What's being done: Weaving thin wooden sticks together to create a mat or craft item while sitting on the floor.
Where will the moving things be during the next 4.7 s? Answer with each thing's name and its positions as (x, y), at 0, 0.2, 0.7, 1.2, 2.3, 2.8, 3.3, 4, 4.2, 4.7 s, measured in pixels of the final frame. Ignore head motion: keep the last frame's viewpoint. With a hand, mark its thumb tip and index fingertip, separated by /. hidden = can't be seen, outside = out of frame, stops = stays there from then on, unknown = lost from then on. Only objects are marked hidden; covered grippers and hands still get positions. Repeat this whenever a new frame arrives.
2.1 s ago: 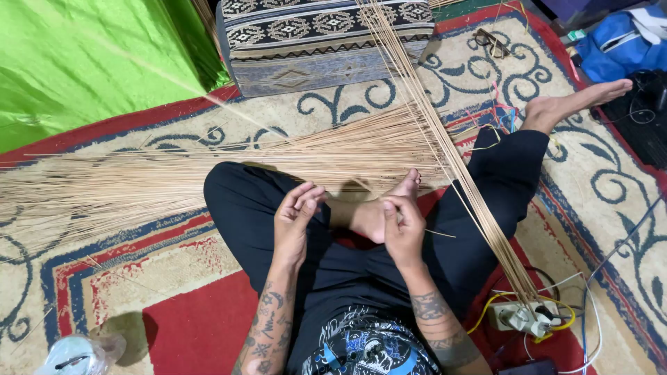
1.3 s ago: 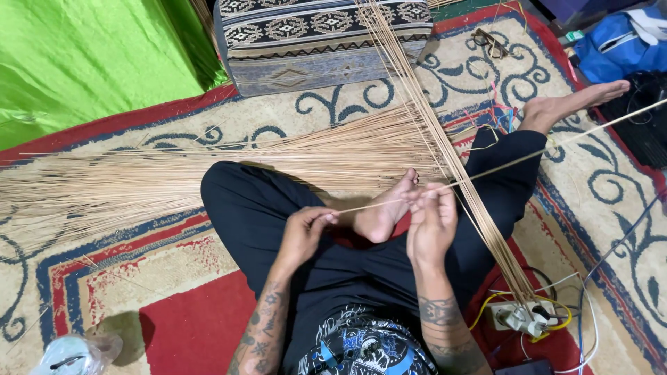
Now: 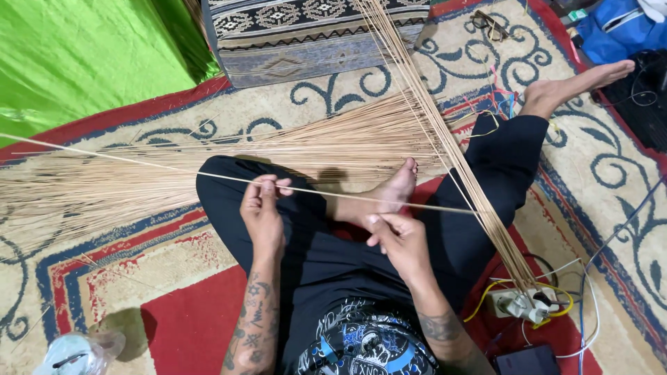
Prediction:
thin wooden stick: (240, 179) (252, 181) (462, 91) (418, 96) hidden hidden hidden hidden hidden hidden
thin wooden stick: hidden hidden hidden hidden hidden (266, 168) (302, 185) (389, 196) (405, 202) (409, 197)
left hand: (266, 181)/(275, 178) (241, 177)/(248, 172) (318, 195)/(311, 187) (312, 193)/(311, 189) (306, 164)/(308, 161) (312, 184)/(313, 181) (326, 196)/(324, 193) (329, 195)/(322, 193) (336, 198)/(327, 196) (305, 183)/(301, 178)
right hand: (371, 220)/(367, 216) (376, 220)/(385, 195) (483, 198)/(483, 183) (454, 182)/(454, 174) (381, 195)/(379, 188) (361, 198)/(364, 194) (391, 182)/(376, 194) (410, 183)/(404, 185) (377, 194)/(367, 193) (450, 192)/(439, 194)

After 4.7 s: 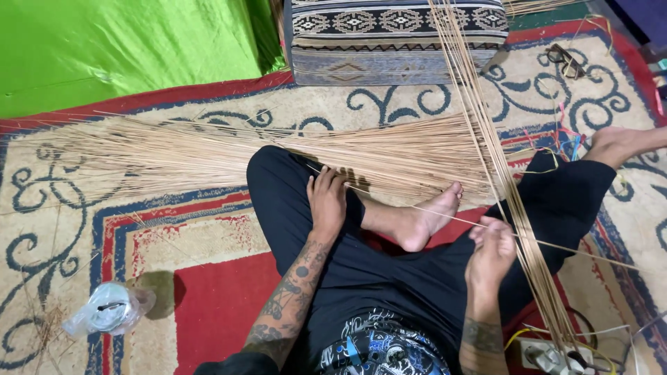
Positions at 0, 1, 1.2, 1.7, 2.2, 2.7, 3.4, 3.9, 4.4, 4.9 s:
thin wooden stick: (453, 219) (447, 225) (448, 227) (465, 228) (467, 274) (433, 278) (414, 258) (407, 256) (403, 249) (397, 244)
left hand: (348, 185)/(346, 180) (322, 186)/(324, 166) (321, 171)/(321, 162) (326, 179)/(322, 170) (369, 202)/(376, 194) (341, 191)/(344, 186) (310, 188)/(313, 185) (347, 202)/(354, 196) stops
right hand: (498, 222)/(486, 222) (603, 263)/(559, 258) (623, 278)/(581, 276) (516, 232)/(503, 236) (419, 239)/(409, 234) (414, 257)/(399, 247) (415, 252)/(397, 254) (400, 257)/(388, 252) (432, 247)/(389, 253) (427, 243)/(397, 230)

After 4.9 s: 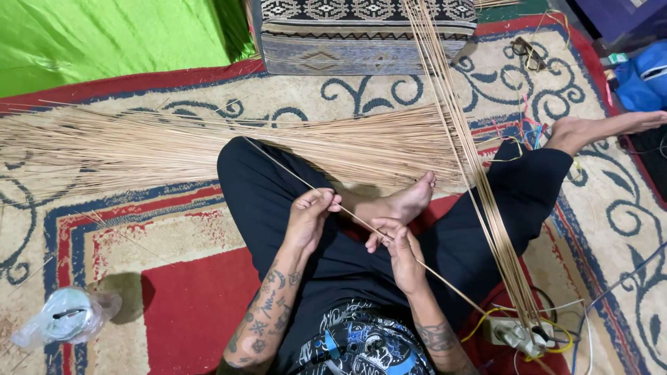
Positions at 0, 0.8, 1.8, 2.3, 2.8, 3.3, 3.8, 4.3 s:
thin wooden stick: (377, 232) (375, 232) (369, 231) (365, 231) (360, 232) (357, 226) (351, 225) (345, 231)
left hand: (328, 194)/(332, 191) (318, 190)/(323, 182) (328, 196)/(333, 196) (322, 192)/(331, 188) (313, 192)/(322, 184) (323, 194)/(330, 193) (308, 193)/(314, 192) (320, 204)/(327, 199)
right hand: (406, 230)/(377, 219) (409, 233)/(372, 219) (435, 246)/(401, 205) (425, 239)/(404, 205) (392, 233)/(379, 211) (409, 239)/(360, 225) (425, 238)/(406, 210) (412, 259)/(401, 220)

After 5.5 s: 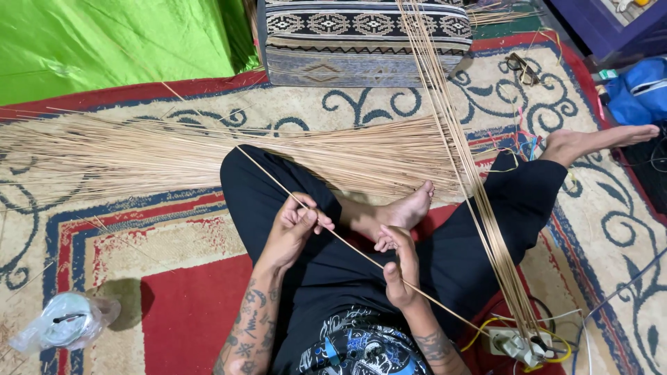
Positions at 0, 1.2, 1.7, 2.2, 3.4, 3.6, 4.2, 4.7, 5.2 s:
thin wooden stick: (333, 232) (313, 219) (312, 221) (316, 215) (354, 241) (354, 239) (355, 234) (360, 242) (362, 248)
left hand: (315, 211)/(313, 203) (355, 236)/(358, 232) (361, 240)/(362, 233) (355, 236)/(358, 217) (383, 246)/(387, 243) (372, 242)/(376, 243) (374, 240)/(370, 243) (371, 244)/(378, 248) (380, 252)/(371, 258)
right hand: (392, 266)/(384, 226) (387, 245)/(371, 217) (420, 231)/(374, 207) (415, 218)/(385, 196) (426, 212)/(400, 196) (419, 213)/(400, 195) (407, 213)/(393, 198) (408, 214)/(378, 207) (423, 226)/(368, 218)

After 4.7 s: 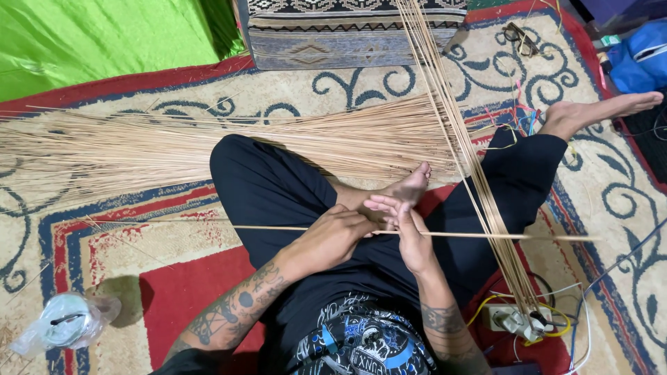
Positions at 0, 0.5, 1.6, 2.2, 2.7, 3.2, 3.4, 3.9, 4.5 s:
thin wooden stick: (354, 231) (356, 237) (382, 237) (377, 233) (350, 220) (327, 211) (265, 192) (289, 166) (470, 118)
left hand: (366, 233)/(373, 236) (375, 241)/(366, 248) (373, 238)/(370, 236) (343, 230)/(355, 234) (336, 219)/(343, 216) (340, 219)/(351, 214) (299, 197)/(311, 190) (314, 183)/(320, 164) (333, 176)/(325, 163)
right hand: (403, 201)/(372, 194) (418, 213)/(362, 206) (404, 216)/(375, 183) (410, 209)/(392, 177) (414, 213)/(395, 179) (434, 210)/(383, 217) (510, 206)/(484, 190) (420, 211)/(418, 211) (499, 220)/(503, 209)

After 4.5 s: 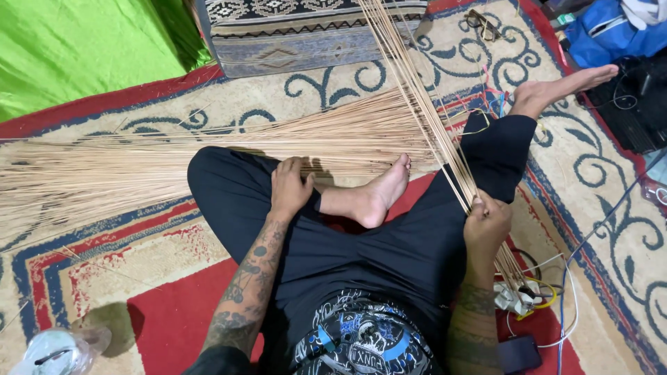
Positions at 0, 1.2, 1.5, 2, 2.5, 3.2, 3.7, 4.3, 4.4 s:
thin wooden stick: hidden hidden hidden (208, 143) (227, 146) (212, 147) (211, 138) (200, 163) (157, 161)
left hand: (313, 176)/(304, 164) (316, 182)/(314, 167) (320, 168)/(324, 157) (300, 159)/(303, 151) (280, 178)/(283, 166) (275, 172)/(276, 169) (332, 199)/(321, 179) (343, 199)/(345, 193) (334, 195)/(336, 189)
right hand: (479, 200)/(481, 189) (444, 187)/(452, 179) (375, 183)/(371, 172) (380, 192)/(377, 183) (383, 186)/(384, 179) (370, 194)/(367, 186) (354, 195)/(350, 188) (337, 229)/(348, 174) (339, 227)/(353, 172)

